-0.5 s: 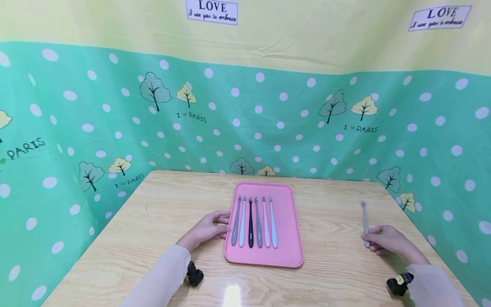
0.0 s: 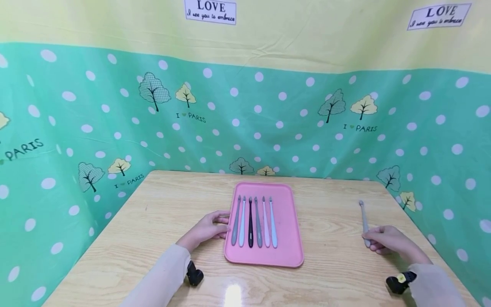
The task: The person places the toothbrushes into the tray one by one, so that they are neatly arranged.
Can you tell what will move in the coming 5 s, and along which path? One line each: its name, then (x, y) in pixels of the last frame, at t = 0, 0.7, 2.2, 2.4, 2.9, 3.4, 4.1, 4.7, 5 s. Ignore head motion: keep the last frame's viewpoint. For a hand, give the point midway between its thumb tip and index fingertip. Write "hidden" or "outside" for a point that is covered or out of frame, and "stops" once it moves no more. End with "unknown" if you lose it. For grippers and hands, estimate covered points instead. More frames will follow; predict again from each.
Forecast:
light gray toothbrush: (365, 223) (353, 217) (303, 218) (296, 219) (289, 219) (284, 220) stops
right hand: (364, 238) (355, 232) (304, 233) (297, 234) (289, 234) (284, 235) stops

